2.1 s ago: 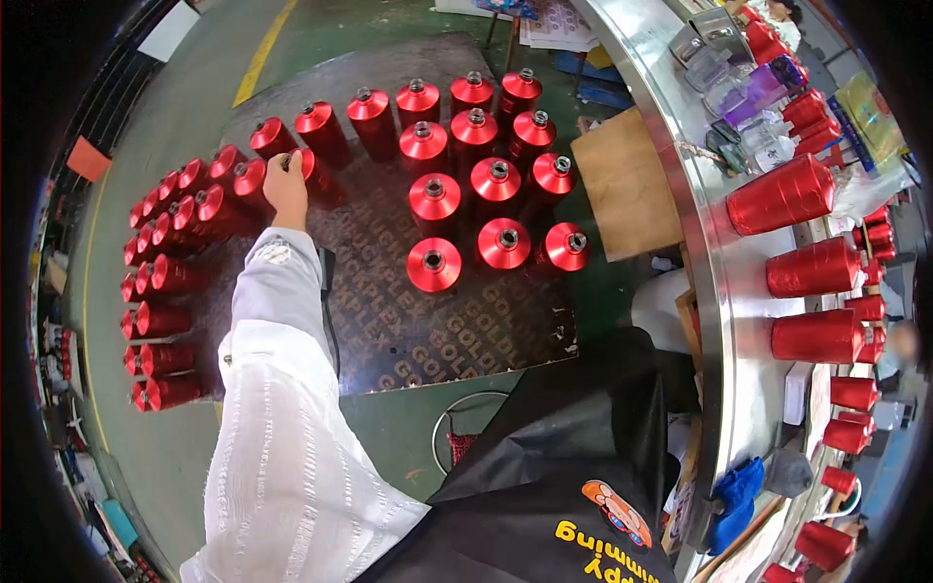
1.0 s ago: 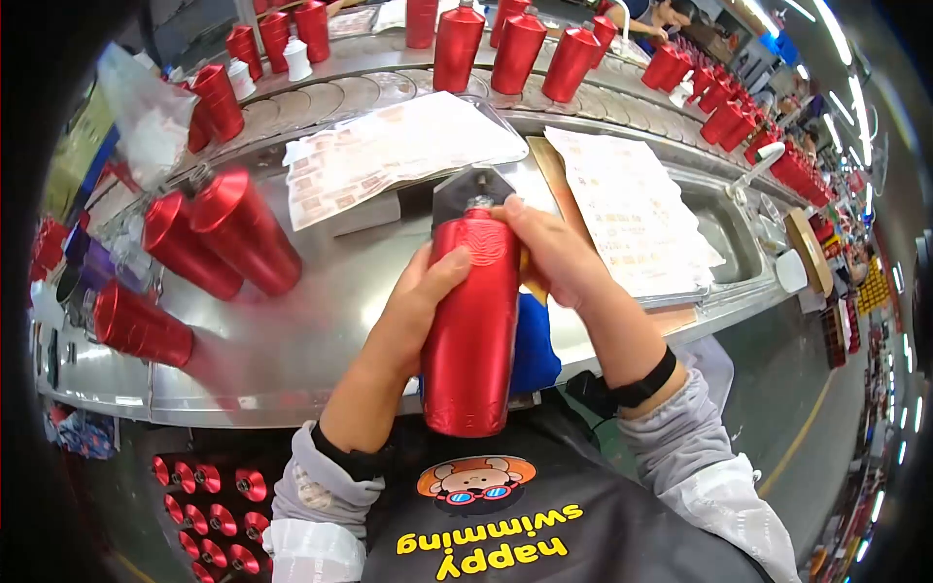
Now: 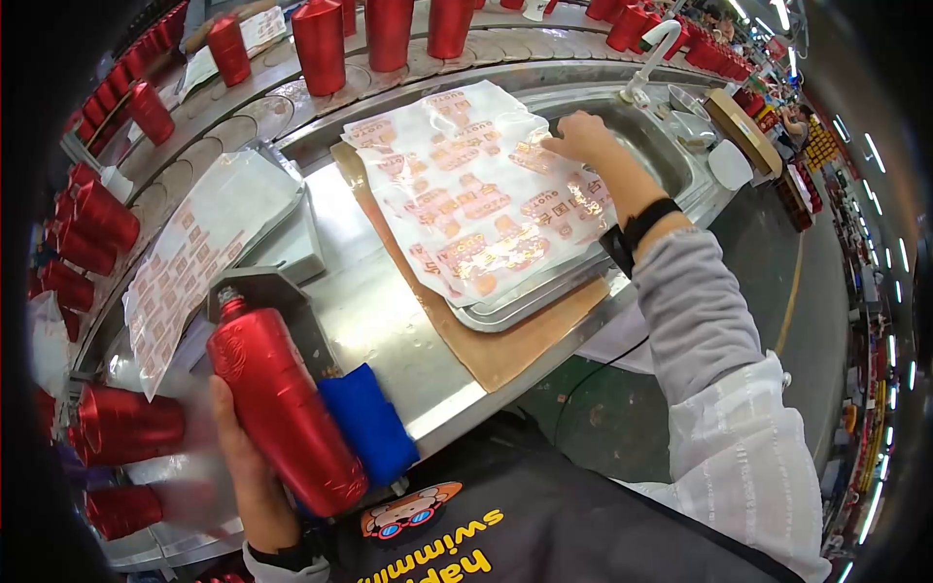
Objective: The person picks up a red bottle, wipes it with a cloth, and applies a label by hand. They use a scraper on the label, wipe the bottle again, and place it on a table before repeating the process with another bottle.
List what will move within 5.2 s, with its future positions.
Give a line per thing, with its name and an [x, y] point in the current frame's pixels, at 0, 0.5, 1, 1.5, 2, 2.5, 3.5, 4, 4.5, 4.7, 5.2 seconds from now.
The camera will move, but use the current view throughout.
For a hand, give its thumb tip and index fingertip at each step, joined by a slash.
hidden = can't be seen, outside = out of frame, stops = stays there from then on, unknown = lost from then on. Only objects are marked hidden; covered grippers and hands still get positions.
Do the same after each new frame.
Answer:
red bottle: [284, 405] [286, 404] [277, 402] [288, 403] [280, 408] [268, 421] [260, 409] [267, 408] [270, 408] [268, 403] [263, 401]
large gold GUOTAI label: hidden hidden hidden [598, 107] [254, 406] [231, 416] [248, 383] [254, 375] stops
left hand: [212, 371]/[266, 342] [217, 377]/[255, 343] [365, 500]/[250, 413] [363, 491]/[252, 423] [348, 488]/[238, 427] [216, 448]/[202, 366] [238, 402]/[216, 341] [215, 396]/[216, 336] [223, 400]/[215, 337] [227, 401]/[213, 337] [215, 339]/[222, 307]
right hand: [551, 145]/[560, 138] [599, 169]/[604, 163] [613, 137]/[621, 135] [592, 99]/[611, 106] [254, 388]/[268, 368] [227, 396]/[238, 373] [227, 353]/[248, 335] [262, 329]/[266, 282] [268, 391]/[280, 301] [268, 389]/[280, 298] [260, 397]/[273, 295]

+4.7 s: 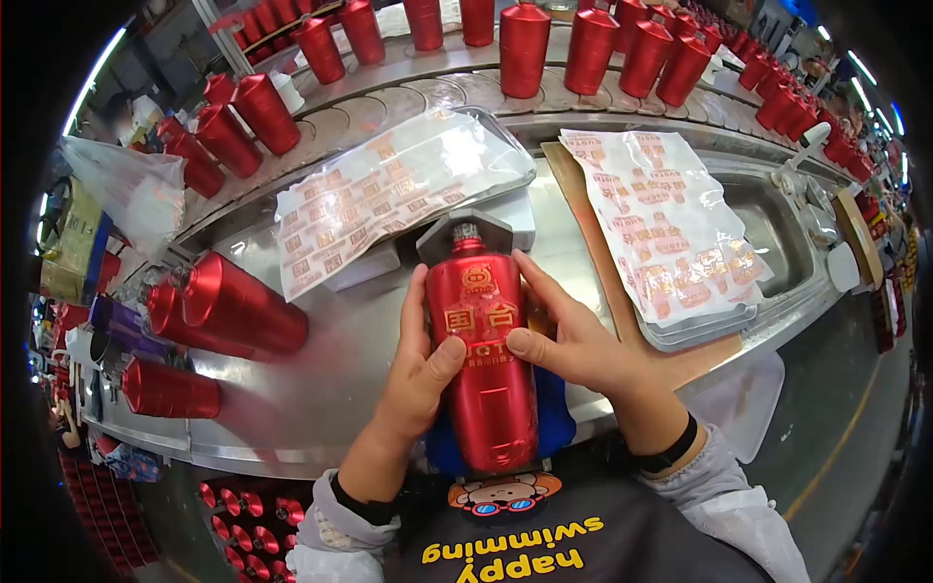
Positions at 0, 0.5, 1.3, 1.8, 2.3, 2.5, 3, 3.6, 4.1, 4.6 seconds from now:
red bottle: [484, 354] [481, 350] [478, 349] [474, 352] [465, 346] [467, 348] [464, 345] [465, 349] stops
large gold GUOTAI label: [480, 321] [477, 319] [472, 317] [468, 314] stops
left hand: [458, 338]/[427, 268] [461, 270]/[452, 243] [439, 302]/[429, 256] [433, 301]/[429, 257] [445, 301]/[422, 254] [447, 299]/[424, 254] [457, 290]/[425, 248] [418, 295]/[415, 251] [435, 318]/[414, 256] [450, 262]/[436, 247]
right hand: [508, 340]/[516, 259] [503, 345]/[515, 254] [504, 316]/[507, 256] [494, 294]/[499, 259] [476, 302]/[493, 255] [486, 296]/[493, 256] [496, 302]/[499, 257] [492, 324]/[501, 258] [492, 332]/[501, 258] [492, 336]/[504, 260]

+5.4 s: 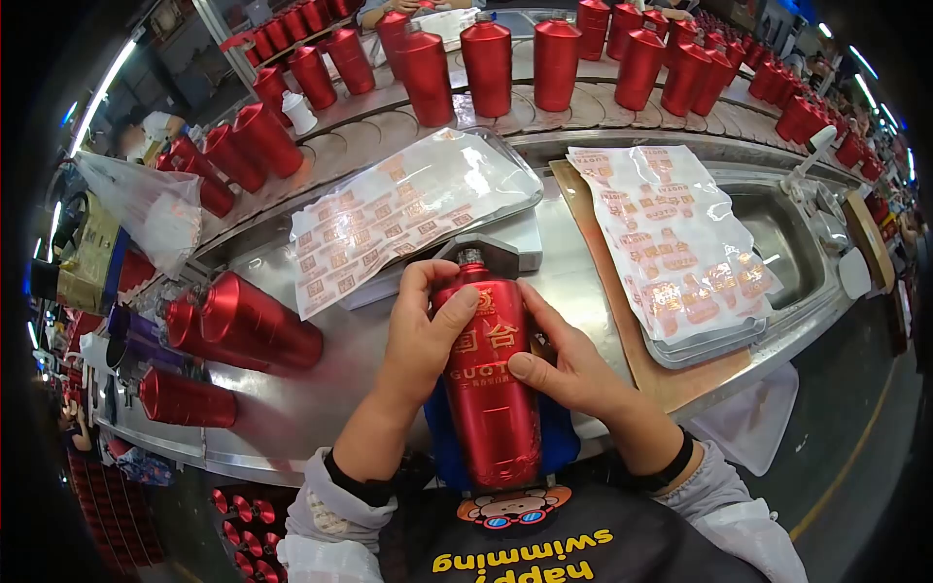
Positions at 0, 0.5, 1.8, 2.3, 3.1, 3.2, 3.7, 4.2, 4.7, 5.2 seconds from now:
large gold GUOTAI label: [484, 340] [493, 339] [474, 327] [497, 345] [505, 350] [503, 338] [490, 337] [495, 333] [494, 344] [494, 344]
yellow scraper card: [538, 347] [538, 347] hidden [557, 327] [568, 341] [572, 340] [516, 401] [495, 392] [513, 362] [529, 335]
left hand: [463, 286]/[456, 268] [497, 375]/[506, 294] [514, 474]/[457, 393] [487, 427]/[472, 328] [538, 412]/[539, 337] [544, 432]/[546, 362] [515, 472]/[450, 395] [518, 478]/[453, 396] [392, 208]/[388, 203] [394, 147]/[379, 157]
right hand: [510, 364]/[521, 286] [512, 363]/[523, 286] [486, 386]/[467, 382] [561, 306]/[556, 298] [584, 321]/[577, 315] [590, 322]/[582, 317] [538, 441]/[542, 426] [507, 433]/[507, 418] [605, 243]/[577, 234] [645, 274]/[625, 254]

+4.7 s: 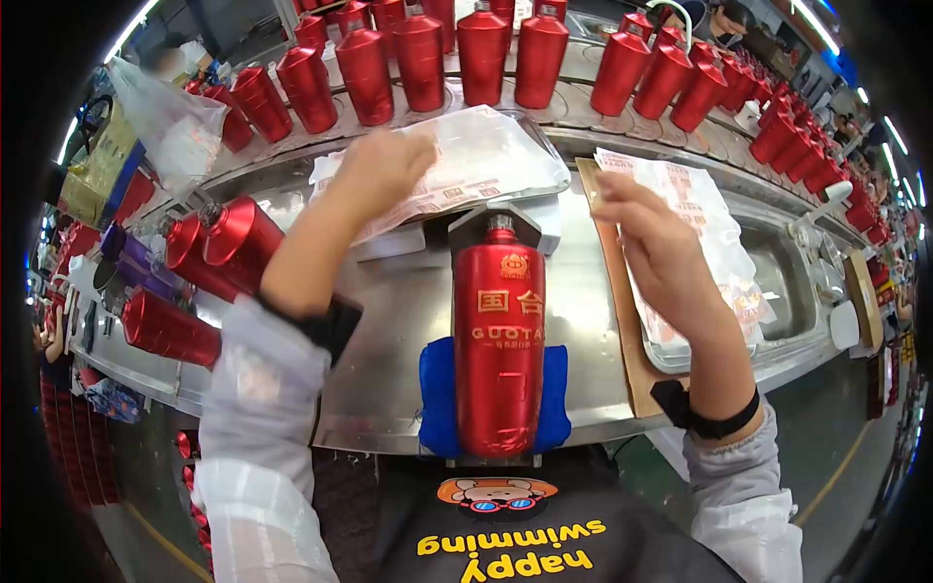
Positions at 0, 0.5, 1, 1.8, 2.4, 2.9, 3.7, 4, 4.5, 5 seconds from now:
small gold square-seal label: hidden [424, 122] [559, 190] [546, 298] [532, 378] [540, 388] [553, 406] [507, 399] [506, 393] [506, 391]
yellow scraper card: [510, 335] [528, 315] [544, 295] [544, 295] [544, 295] [544, 295] [544, 295] [544, 295] hidden hidden
left hand: [426, 164]/[421, 159] [430, 112]/[413, 119] [542, 191]/[558, 195] [477, 310]/[477, 259] [510, 369]/[510, 364] [490, 341]/[459, 279] [439, 334]/[457, 287] [495, 403]/[452, 315] [492, 374]/[452, 303] [502, 370]/[454, 297]
right hand: [628, 229]/[605, 214] [657, 268]/[641, 245] [588, 210]/[567, 206] [654, 266]/[663, 256] [552, 378]/[558, 362] [683, 210]/[688, 208] [583, 389]/[601, 376] [512, 387]/[523, 372] [525, 386]/[543, 374] [521, 399]/[545, 373]

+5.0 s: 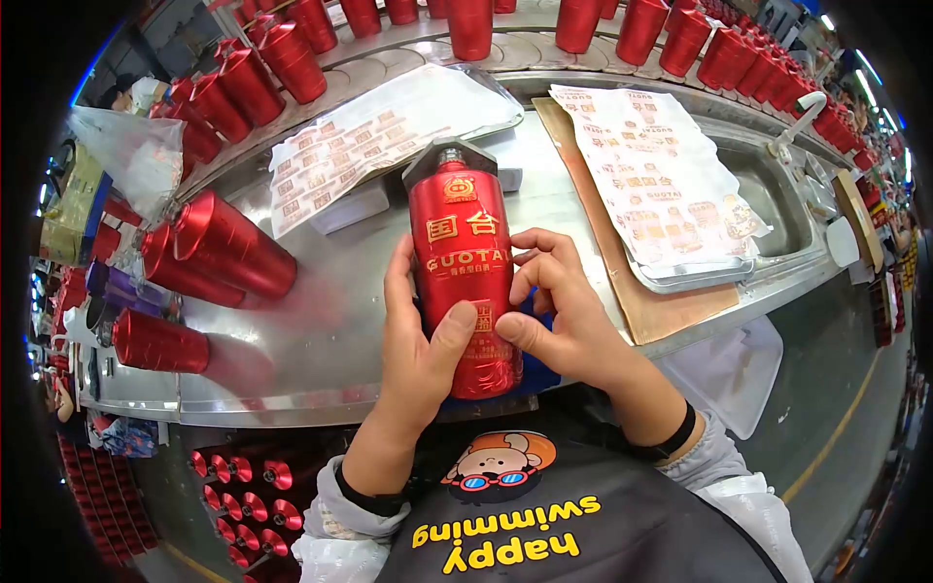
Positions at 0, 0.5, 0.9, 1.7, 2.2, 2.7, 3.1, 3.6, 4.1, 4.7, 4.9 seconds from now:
yellow scraper card: hidden hidden hidden hidden hidden hidden [510, 296] [527, 317] [484, 343] [524, 347] [533, 325]
left hand: [469, 301]/[414, 238] [476, 310]/[411, 237] [480, 321]/[409, 240] [478, 318]/[412, 238] [459, 311]/[416, 238] [474, 341]/[410, 242] [476, 338]/[409, 241] [500, 412]/[509, 330] [468, 421]/[446, 363] [474, 425]/[451, 351] [466, 425]/[478, 364]
right hand: [497, 330]/[521, 301] [492, 347]/[520, 302] [494, 351]/[520, 301] [489, 345]/[520, 299] [488, 312]/[517, 290] [490, 350]/[520, 296] [529, 302]/[525, 254] [541, 299]/[542, 280] [502, 365]/[502, 335] [523, 359]/[521, 334] [536, 309]/[536, 299]

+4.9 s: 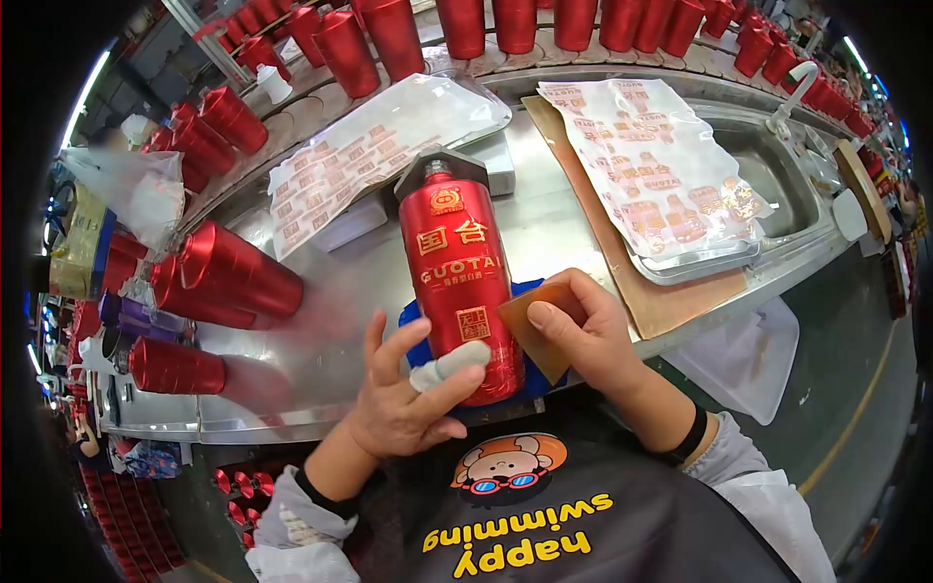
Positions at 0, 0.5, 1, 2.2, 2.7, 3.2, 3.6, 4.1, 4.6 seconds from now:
yellow scraper card: [539, 326] [547, 323] [495, 432] [539, 260] [545, 269] [501, 198] [529, 201] [504, 186] [496, 187]
left hand: [469, 431]/[478, 370] [471, 408]/[468, 347] [463, 437]/[452, 380] [415, 200]/[422, 156] [434, 280]/[429, 210] [383, 207]/[388, 181] [408, 189]/[428, 185] [397, 185]/[415, 181] [396, 186]/[410, 176]
right hand: [532, 312]/[533, 302] [540, 307]/[542, 301] [509, 437]/[509, 430] [536, 242]/[537, 234] [540, 250]/[544, 245] [499, 188]/[508, 173] [517, 177]/[518, 161] [490, 168]/[485, 150] [483, 170]/[479, 150]

